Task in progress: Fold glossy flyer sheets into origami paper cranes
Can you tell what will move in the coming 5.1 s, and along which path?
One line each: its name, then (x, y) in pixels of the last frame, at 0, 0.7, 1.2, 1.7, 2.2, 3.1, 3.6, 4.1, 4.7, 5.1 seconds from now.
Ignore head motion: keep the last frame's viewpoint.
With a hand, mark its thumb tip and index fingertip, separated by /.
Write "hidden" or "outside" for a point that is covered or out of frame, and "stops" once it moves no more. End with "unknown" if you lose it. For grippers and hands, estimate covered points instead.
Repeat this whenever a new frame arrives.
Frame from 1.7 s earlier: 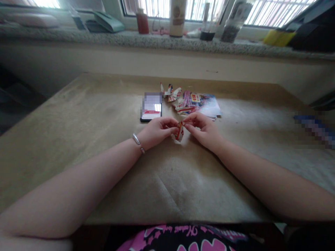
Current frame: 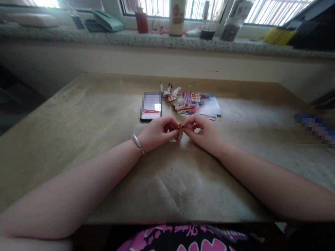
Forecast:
folded flyer paper crane: (179, 134) (179, 133) (179, 133) (180, 134) (179, 134) (177, 136) (177, 134) (178, 129) (179, 126) (178, 126)

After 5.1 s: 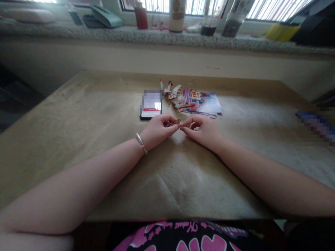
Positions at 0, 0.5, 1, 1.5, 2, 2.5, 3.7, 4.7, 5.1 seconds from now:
left hand: (181, 126)/(177, 128) (180, 128)/(176, 128) (180, 128)/(177, 128) (185, 125)/(179, 126) (183, 129)/(180, 124) (181, 129)/(178, 124) (175, 128)/(179, 127) (176, 129)/(164, 106) (176, 124)/(171, 124)
right hand: (181, 129)/(183, 129) (180, 130)/(182, 130) (180, 131)/(182, 132) (176, 133)/(181, 130) (183, 125)/(186, 126) (182, 128)/(185, 127) (185, 119)/(187, 122) stops

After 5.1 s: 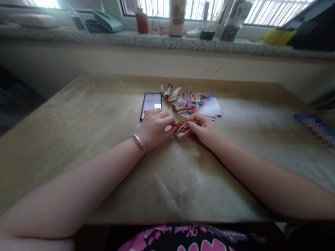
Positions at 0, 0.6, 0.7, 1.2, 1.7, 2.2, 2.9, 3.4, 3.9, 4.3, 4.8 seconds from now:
folded flyer paper crane: (182, 128) (182, 126) (182, 126) (182, 126) (181, 125) (182, 124) (181, 123) (181, 122) (179, 122) (180, 122) (180, 124)
left hand: (176, 127)/(171, 126) (178, 127)/(178, 129) (180, 128)/(179, 128) (177, 126)/(176, 129) (175, 125)/(173, 129) (178, 124)/(172, 125) (180, 123)/(174, 124) (179, 124)/(176, 125) (183, 123)/(176, 124) (182, 121)/(177, 124) (182, 123)/(174, 132)

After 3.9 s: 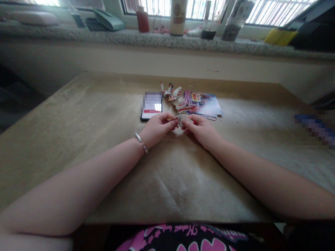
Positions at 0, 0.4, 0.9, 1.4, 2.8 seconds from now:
left hand: (183, 122)/(177, 124) (182, 121)/(177, 123) (183, 122)/(174, 132) (178, 118)/(175, 122) (182, 122)/(174, 128)
right hand: (181, 122)/(183, 126) (182, 121)/(185, 125) (181, 122)/(185, 128) (185, 117)/(186, 119) (185, 121)/(189, 123)

